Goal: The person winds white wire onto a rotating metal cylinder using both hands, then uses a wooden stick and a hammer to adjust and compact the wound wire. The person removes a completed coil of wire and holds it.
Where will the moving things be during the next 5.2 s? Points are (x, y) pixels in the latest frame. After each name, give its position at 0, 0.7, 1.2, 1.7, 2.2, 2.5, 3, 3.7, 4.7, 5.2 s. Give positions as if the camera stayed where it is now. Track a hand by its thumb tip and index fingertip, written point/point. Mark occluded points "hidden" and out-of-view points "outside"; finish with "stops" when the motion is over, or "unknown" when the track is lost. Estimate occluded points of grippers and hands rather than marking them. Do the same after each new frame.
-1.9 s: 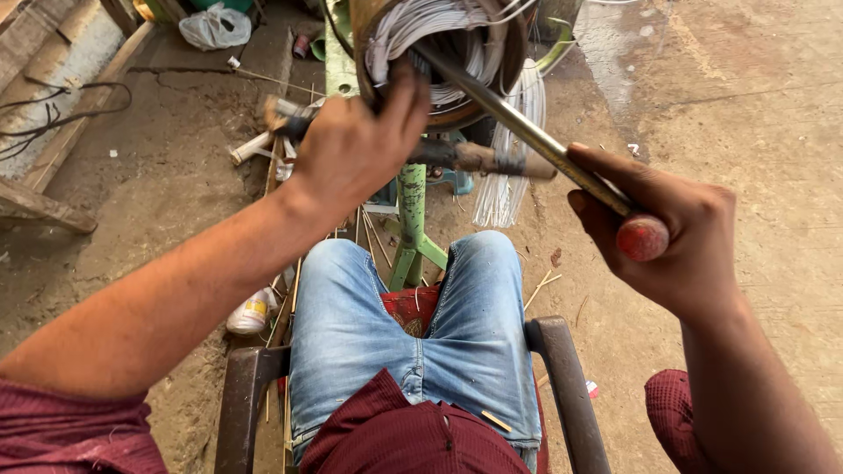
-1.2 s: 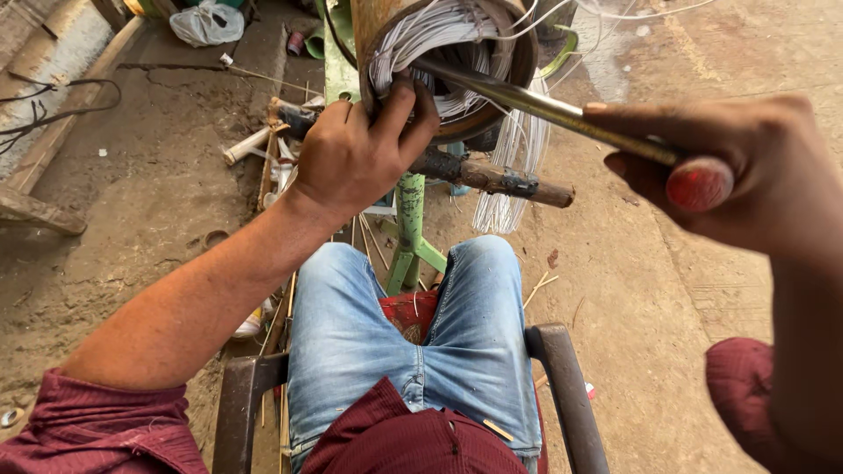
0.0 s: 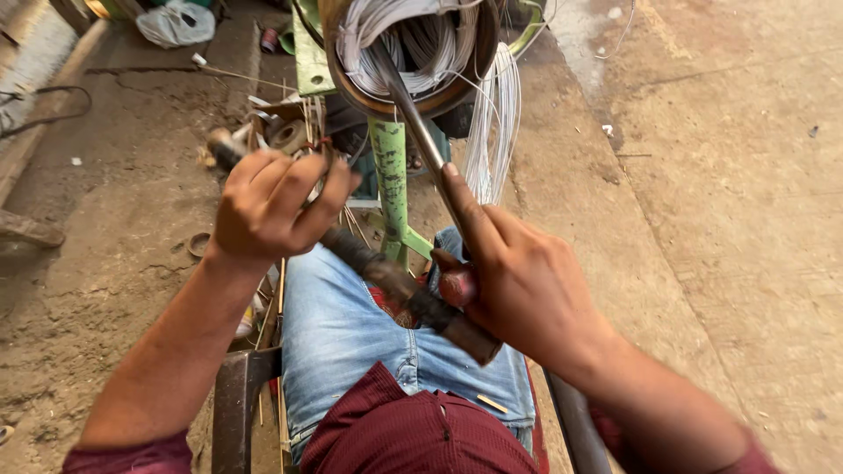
red-headed hammer with metal handle: (424, 151) (399, 154) (427, 320) (288, 316) (313, 324) (313, 325) (483, 303) outside (747, 385) hidden
wooden stick wrapped with black tape: (358, 259) (189, 365) (360, 394) (260, 350) (284, 358) (278, 357) (407, 285) (546, 406) (475, 392) (196, 344)
left hand: (357, 177)/(337, 162) (134, 271)/(125, 268) (322, 314)/(325, 285) (236, 333)/(225, 311) (242, 357)/(241, 325) (245, 354)/(236, 324) (385, 318)/(373, 279) (600, 465)/(565, 391) (514, 368)/(503, 338) (190, 345)/(178, 332)
right hand: (455, 255)/(455, 164) (335, 266)/(412, 182) (465, 352)/(433, 307) (400, 76)/(391, 31) (422, 35)/(422, 43) (401, 53)/(406, 37) (435, 308)/(412, 275) outside/(834, 326) (643, 326)/(660, 310) (364, 308)/(351, 276)

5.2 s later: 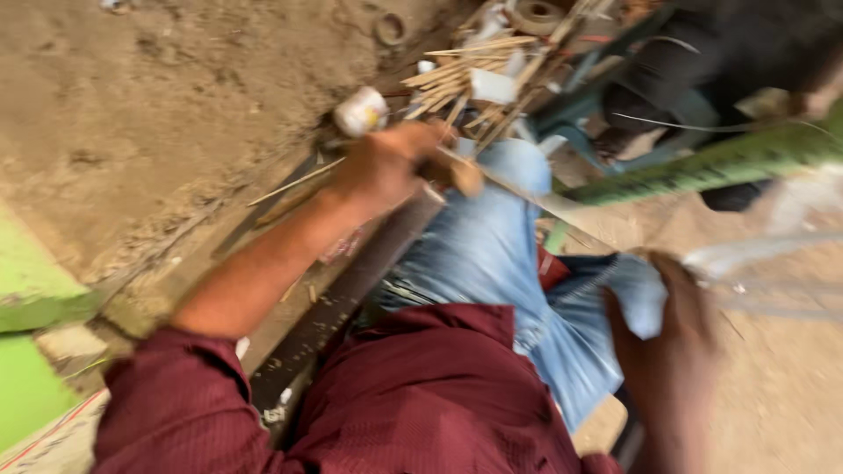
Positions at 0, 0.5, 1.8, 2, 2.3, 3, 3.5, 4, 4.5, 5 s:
wooden stick wrapped with black tape: (445, 169) (302, 203) hidden hidden hidden hidden hidden hidden hidden hidden
coil of white wire: (764, 270) (764, 270) outside outside outside (607, 290) (548, 282) (560, 280) (624, 283) (629, 300)
left hand: (437, 162)/(447, 146) (316, 223)/(297, 201) (659, 354)/(674, 339) (652, 384)/(665, 371) (663, 469)/(667, 446) (545, 273)/(589, 273) (480, 250)/(509, 248) (611, 262)/(628, 222) (744, 378)/outside (758, 332)/(820, 210)
right hand: (615, 298)/(646, 271) (665, 394)/(685, 391) outside outside outside (837, 455)/outside (680, 332)/(733, 278) (777, 340)/(796, 347) (623, 466)/(842, 419) (669, 429)/(789, 416)

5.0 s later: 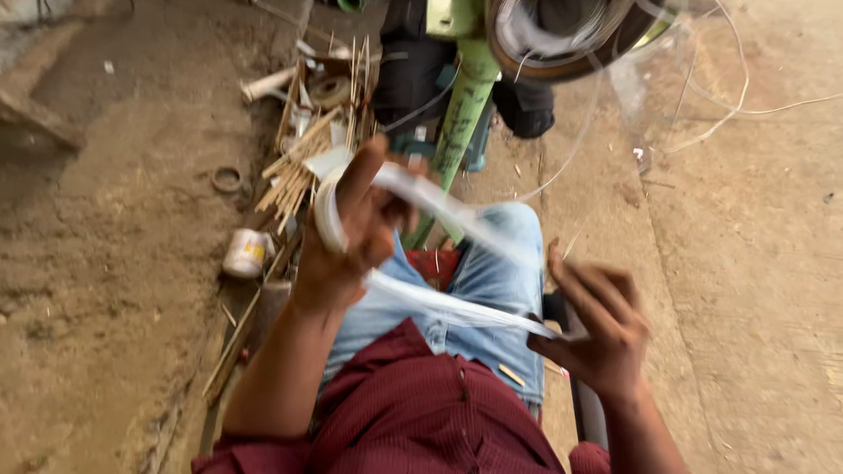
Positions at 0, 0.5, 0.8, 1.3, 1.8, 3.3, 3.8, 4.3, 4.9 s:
coil of white wire: (428, 257) (442, 246) (450, 236) (418, 230) (422, 220) (452, 235) (469, 257) (487, 246) (490, 199)
left hand: (378, 244)/(372, 144) (353, 214)/(386, 137) (367, 222)/(377, 141) (297, 222)/(293, 122) (322, 208)/(312, 110) (394, 235)/(413, 163) (438, 232)/(457, 177) (422, 202)/(442, 144) (458, 107)/(481, 88)
right hand: (517, 326)/(550, 256) (439, 322)/(443, 295) (445, 292)/(460, 285) (594, 186)/(591, 171) (660, 182)/(610, 159) (481, 110)/(489, 110) (339, 93)/(363, 89) (554, 282)/(589, 237) (543, 211)/(558, 175)

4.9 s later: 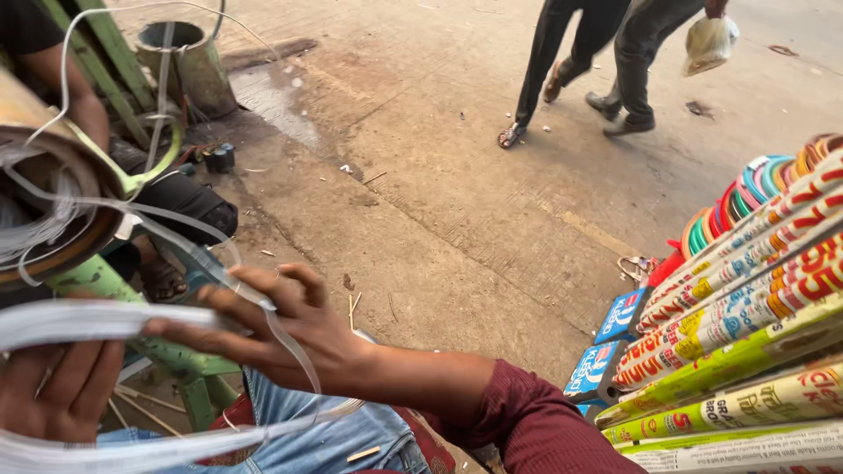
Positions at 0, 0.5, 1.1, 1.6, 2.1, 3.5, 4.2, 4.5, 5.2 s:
coil of white wire: (145, 382) (137, 353) (170, 335) (201, 325) (174, 334) (167, 325) (144, 365) (146, 368) (151, 367)
left hand: (8, 337)/(41, 286) outside/(20, 260) (17, 291)/(88, 217) (37, 264)/(83, 189) (33, 308)/(96, 247) outside outside outside outside
right hand: (207, 345)/(167, 322) (237, 343)/(198, 318) (257, 308)/(239, 287) (245, 280)/(179, 258) (248, 279)/(191, 250) (231, 272)/(188, 237) (219, 308)/(158, 283) stops

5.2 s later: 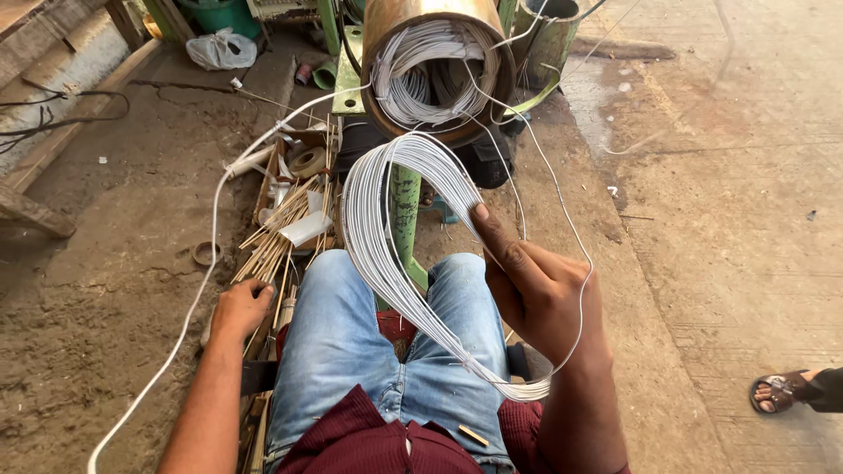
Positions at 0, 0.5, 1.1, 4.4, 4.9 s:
coil of white wire: (428, 261) (429, 263) (429, 261) (484, 219) (450, 274)
right hand: (489, 254)/(479, 208) (489, 257)/(479, 210) (491, 256)/(482, 210) (472, 291)/(459, 263) (466, 294)/(467, 267)

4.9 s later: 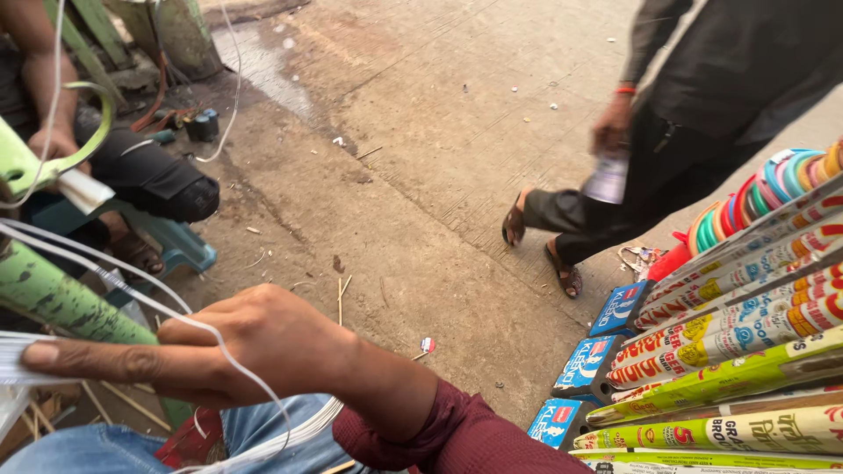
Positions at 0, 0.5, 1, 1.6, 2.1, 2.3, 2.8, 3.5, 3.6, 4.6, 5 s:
coil of white wire: (119, 395) outside (35, 431) (40, 430) (49, 421) (49, 423) (53, 417) (49, 420) (51, 419) (59, 419) (64, 417)
right hand: (167, 393)/(133, 372) (160, 341)/(58, 329) (148, 341)/(51, 325) (145, 343)/(45, 324) (142, 342)/(40, 326) (142, 345)/(39, 329) (144, 339)/(50, 323) (151, 340)/(48, 327) (152, 340)/(51, 326) (146, 338)/(48, 323) (143, 339)/(51, 322)

